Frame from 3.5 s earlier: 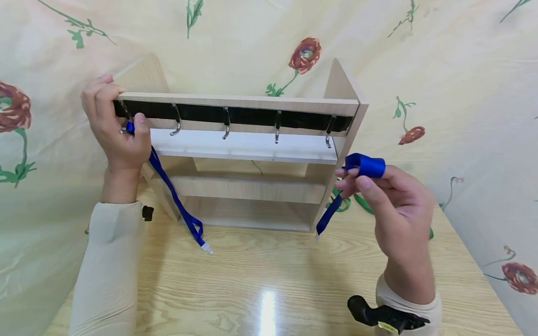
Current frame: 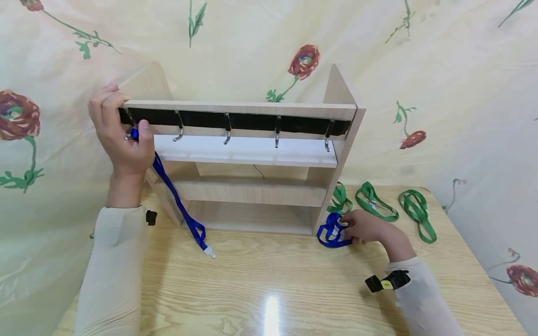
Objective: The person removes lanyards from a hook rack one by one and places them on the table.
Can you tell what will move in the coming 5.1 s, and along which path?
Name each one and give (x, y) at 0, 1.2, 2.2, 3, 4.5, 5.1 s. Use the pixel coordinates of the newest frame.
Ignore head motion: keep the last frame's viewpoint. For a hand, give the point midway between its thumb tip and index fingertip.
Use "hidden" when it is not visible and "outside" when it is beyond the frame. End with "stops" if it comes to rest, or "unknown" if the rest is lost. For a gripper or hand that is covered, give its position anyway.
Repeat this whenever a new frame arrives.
blue lanyard: (177, 198) (177, 198) (177, 198) (177, 198) (154, 198) (165, 220)
left hand: (146, 108) (146, 107) (145, 107) (145, 109) (129, 106) (129, 103)
right hand: (349, 228) (327, 242) (247, 227) (203, 203) (149, 188) (162, 203)

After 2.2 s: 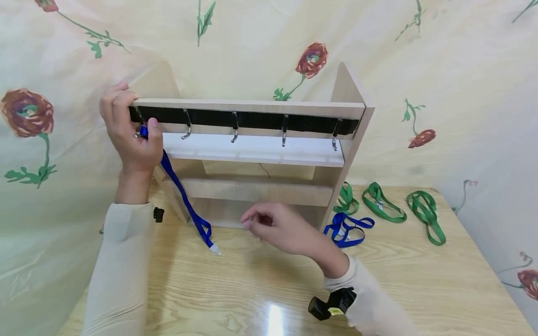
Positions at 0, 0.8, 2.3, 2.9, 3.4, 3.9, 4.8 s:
blue lanyard: (183, 196) (183, 196) (163, 195) (174, 217) (200, 212) (234, 195) (324, 177)
left hand: (155, 106) (155, 108) (140, 106) (140, 103) (154, 105) (151, 112) (150, 112)
right hand: (254, 225) (210, 200) (159, 186) (171, 200) (194, 201) (242, 186) (347, 171)

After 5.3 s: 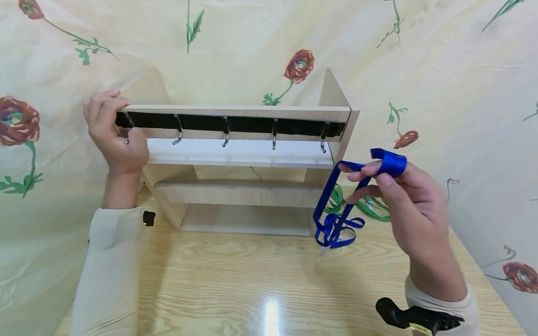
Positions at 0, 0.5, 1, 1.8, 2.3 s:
blue lanyard: (349, 191) (385, 193) (418, 199) (420, 216) (407, 242)
right hand: (380, 173) (416, 178) (454, 188) (448, 204) (425, 230)

